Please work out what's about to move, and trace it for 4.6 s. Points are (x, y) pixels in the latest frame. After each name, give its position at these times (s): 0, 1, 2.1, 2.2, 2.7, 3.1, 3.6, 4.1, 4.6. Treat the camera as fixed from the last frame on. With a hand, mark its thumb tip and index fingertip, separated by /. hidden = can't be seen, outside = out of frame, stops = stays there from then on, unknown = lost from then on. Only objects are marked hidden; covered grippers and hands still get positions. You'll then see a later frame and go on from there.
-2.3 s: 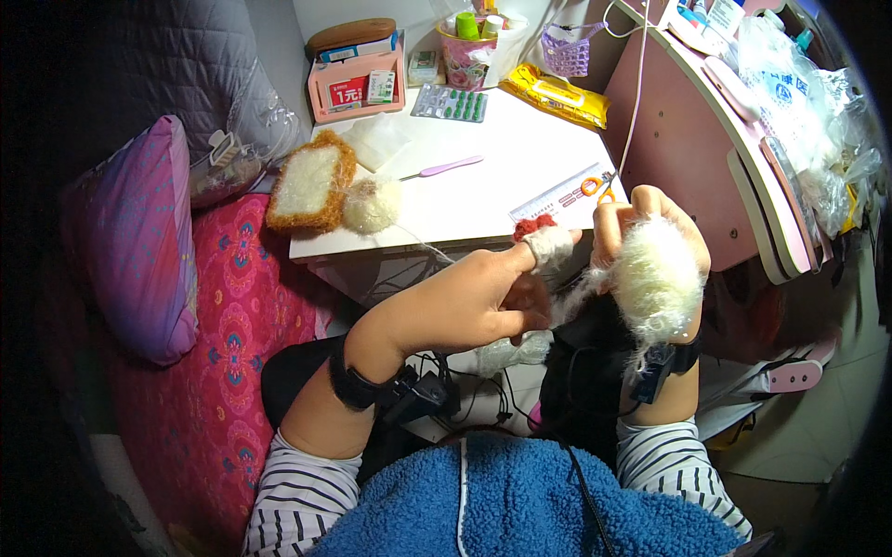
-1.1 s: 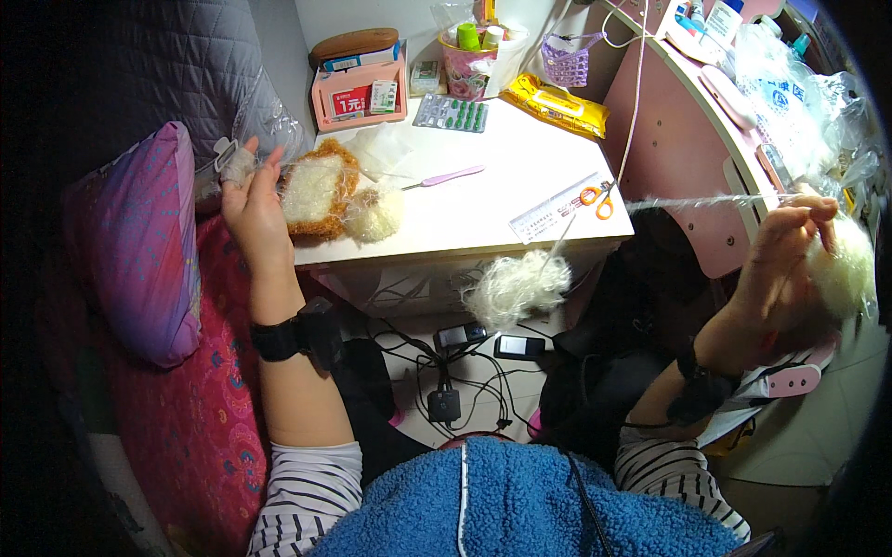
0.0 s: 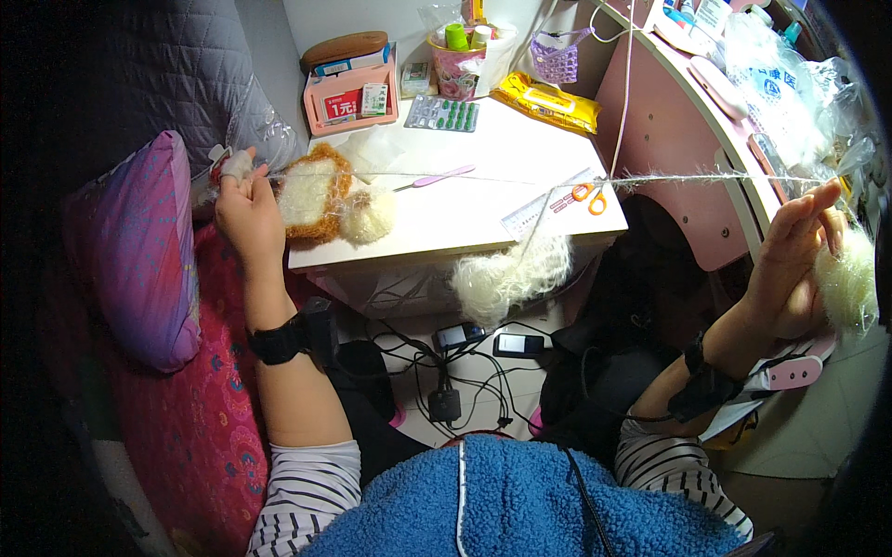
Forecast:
fluffy cream yarn ball: (847, 281) (679, 272) (561, 189) (566, 188) (634, 175) (656, 180) (672, 178) (649, 204) (671, 204)
tangled clump of white yarn: (510, 277) (528, 323) (502, 308) (502, 306) (442, 310) (552, 283) (499, 292) (536, 270) (505, 290)
left hand: (255, 176)/(250, 153) (311, 189)/(292, 154) (507, 257)/(504, 183) (502, 258)/(504, 193) (451, 225)/(445, 148) (435, 238)/(432, 151) (282, 154)/(323, 129) (248, 153)/(295, 106) (227, 156)/(261, 111)
right hand: (852, 294)/(837, 249) (717, 282)/(680, 233) (582, 195)/(591, 168) (583, 196)/(589, 167) (678, 199)/(628, 140) (700, 204)/(665, 135) (714, 203)/(686, 135) (692, 217)/(664, 163) (716, 218)/(683, 160)

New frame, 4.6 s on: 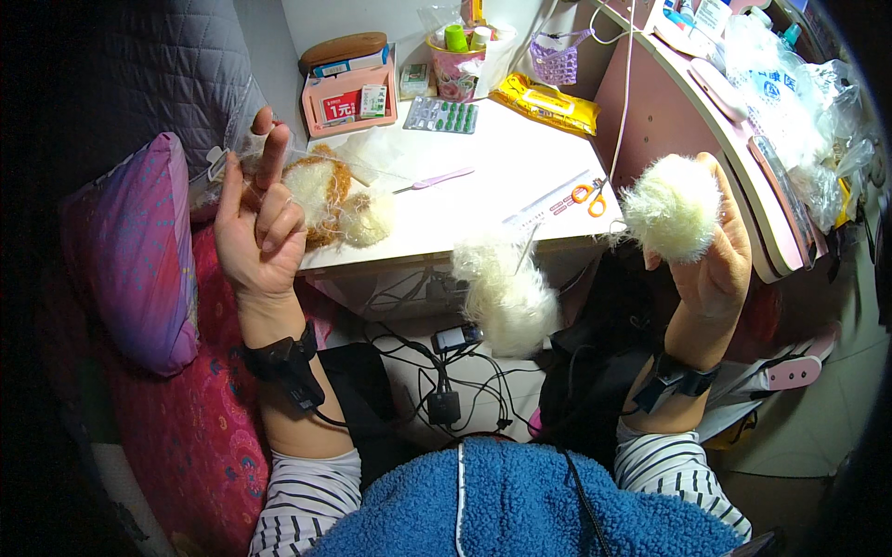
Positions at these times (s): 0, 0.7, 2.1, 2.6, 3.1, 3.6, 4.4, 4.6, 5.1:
fluffy cream yarn ball: (672, 207) (703, 216) (743, 210) (747, 210) (752, 210) (755, 205) (615, 322) (687, 368) (745, 258)
tangled clump of white yarn: (507, 294) (516, 278) (510, 268) (506, 257) (514, 248) (518, 227) (467, 291) (497, 391) (536, 216)
left hand: (226, 159)/(259, 113) (221, 163)/(248, 120) (209, 173)/(231, 130) (210, 173)/(231, 131) (207, 175)/(228, 133) (206, 177)/(227, 136) (174, 191)/(189, 146) (180, 188)/(198, 143) (181, 188)/(198, 144)
right hand: (717, 222)/(684, 163) (744, 239)/(719, 159) (778, 241)/(756, 162) (779, 244)/(758, 165) (781, 244)/(763, 162) (781, 233)/(768, 158) (643, 328)/(639, 301) (725, 349)/(694, 330) (757, 242)/(723, 216)

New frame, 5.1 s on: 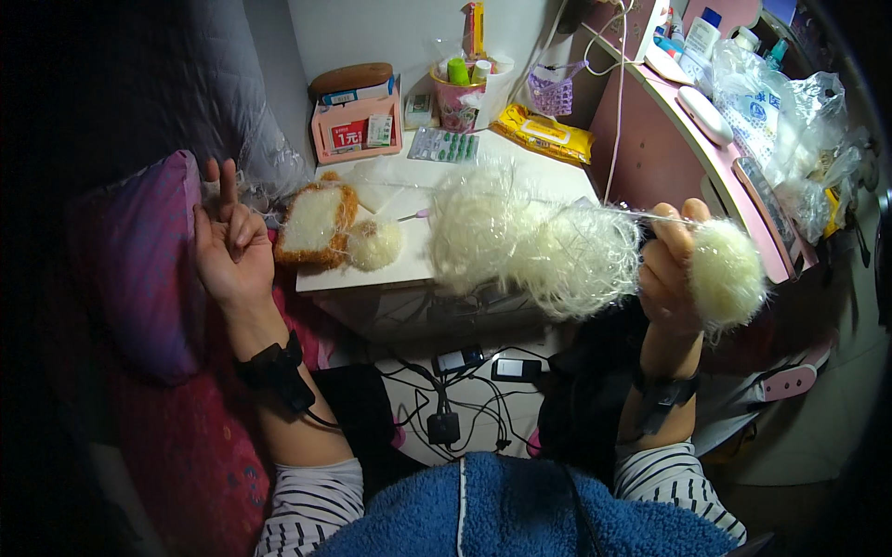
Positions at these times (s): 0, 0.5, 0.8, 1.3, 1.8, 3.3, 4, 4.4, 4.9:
fluffy cream yarn ball: (725, 274) (656, 223) (629, 239) (601, 273) (602, 280) (601, 268) (602, 271) (606, 266) (610, 262)
tangled clump of white yarn: (530, 244) (539, 269) (537, 293) (519, 347) (508, 298) (521, 307) (531, 312) (539, 303) (546, 296)
left hand: (196, 205)/(214, 164) (238, 189)/(288, 164) (347, 226)/(327, 171) (520, 318)/(532, 246) (461, 257)/(460, 189) (478, 243)/(487, 186) (502, 269)/(517, 206) (510, 270)/(526, 215) (495, 251)/(502, 198)
right hand: (735, 259)/(703, 237) (690, 251)/(630, 187) (668, 255)/(601, 197) (650, 272)/(593, 235) (649, 278)/(607, 252) (642, 263)/(602, 238) (647, 270)/(609, 238) (646, 266)/(611, 233) (645, 262)/(611, 230)

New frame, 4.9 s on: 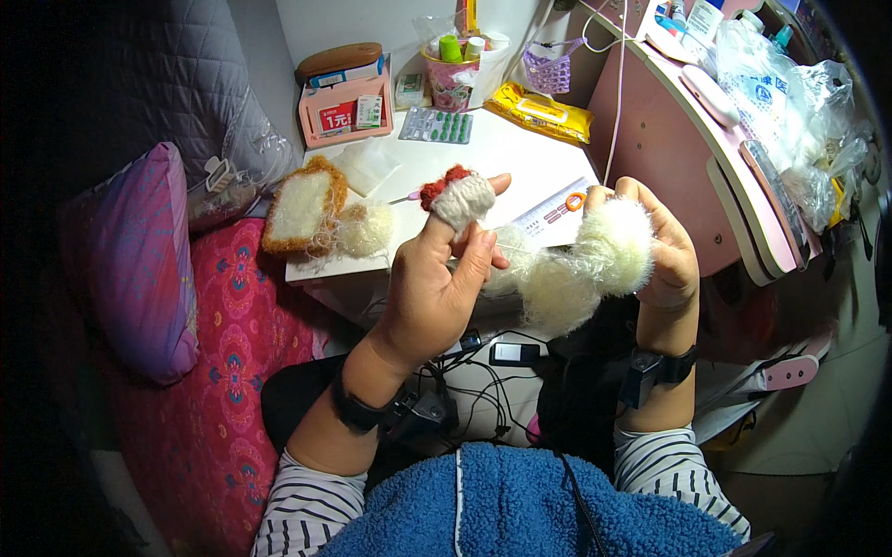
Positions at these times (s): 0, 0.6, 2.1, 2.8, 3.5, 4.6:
fluffy cream yarn ball: (615, 246) (633, 237) (636, 234) (656, 229) (774, 223) (615, 260)
tangled clump of white yarn: (546, 283) (509, 277) (532, 265) (539, 273) (490, 277) (520, 345)
left hand: (491, 234)/(499, 177) (457, 222)/(463, 161) (449, 230)/(460, 168) (420, 215)/(431, 154) (272, 179)/(273, 143) (308, 348)/(287, 185)
right hand: (653, 247)/(616, 212) (678, 240)/(638, 206) (675, 236)/(641, 201) (699, 240)/(659, 193) (794, 270)/(772, 181) (663, 278)/(648, 225)

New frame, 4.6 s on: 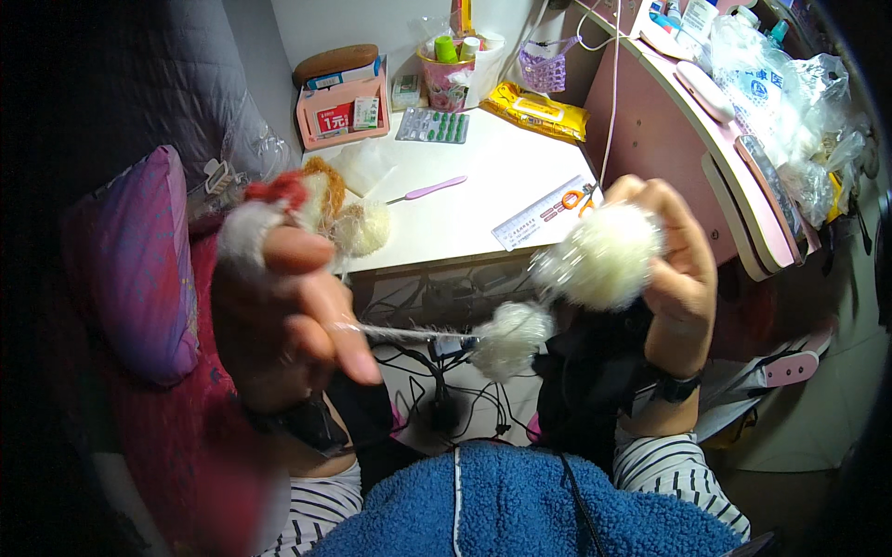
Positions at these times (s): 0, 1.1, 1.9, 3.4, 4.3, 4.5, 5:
fluffy cream yarn ball: (608, 256) (633, 232) (595, 189) (527, 249) (607, 210) (601, 222) (566, 237)
tangled clump of white yarn: (510, 340) (540, 373) (505, 352) (500, 318) (504, 246) (483, 259) (491, 284)
left hand: (303, 343)/(281, 186) (237, 198)/(229, 151) (544, 300)/(531, 209) (509, 268)/(506, 192) (345, 178)/(346, 133) (311, 172)/(316, 130) (516, 303)/(486, 177)
right hand: (656, 274)/(641, 221) (674, 259)/(607, 172) (598, 218)/(621, 197) (522, 266)/(528, 226) (596, 215)/(610, 187) (598, 242)/(596, 204) (572, 241)/(559, 201)

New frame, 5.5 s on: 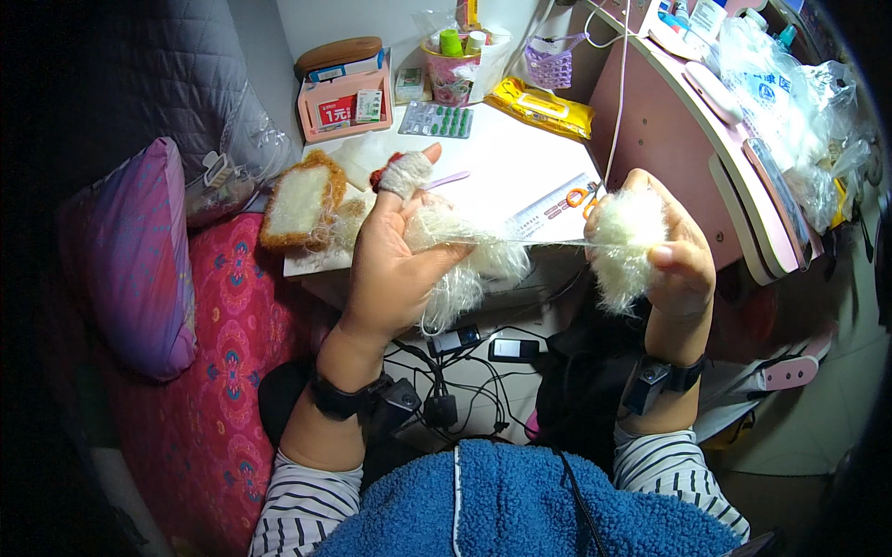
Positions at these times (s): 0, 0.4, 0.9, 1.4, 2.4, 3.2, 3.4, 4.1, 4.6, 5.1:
fluffy cream yarn ball: (627, 244) (667, 257) (764, 236) (845, 268) (601, 187) (639, 200) (554, 302) (599, 212) (554, 243) (544, 299)
tangled clump of white yarn: (463, 262) (467, 247) (458, 367) (510, 347) hidden hidden hidden hidden hidden (490, 347)
left hand: (473, 238)/(440, 153) (451, 216)/(436, 170) (411, 232)/(426, 209) (373, 250)/(375, 207) (539, 289)/(508, 174) (542, 297)/(511, 178) (538, 294)/(515, 175) (545, 309)/(502, 172) (538, 298)/(520, 184) (532, 287)/(503, 171)
right hand: (656, 250)/(618, 203) (713, 260)/(653, 211) (783, 237)/(754, 189) (854, 310)/(841, 209) (593, 214)/(616, 163) (632, 241)/(623, 190) (564, 307)/(557, 258) (594, 253)/(613, 197) (563, 269)/(571, 219) (553, 317)/(543, 267)

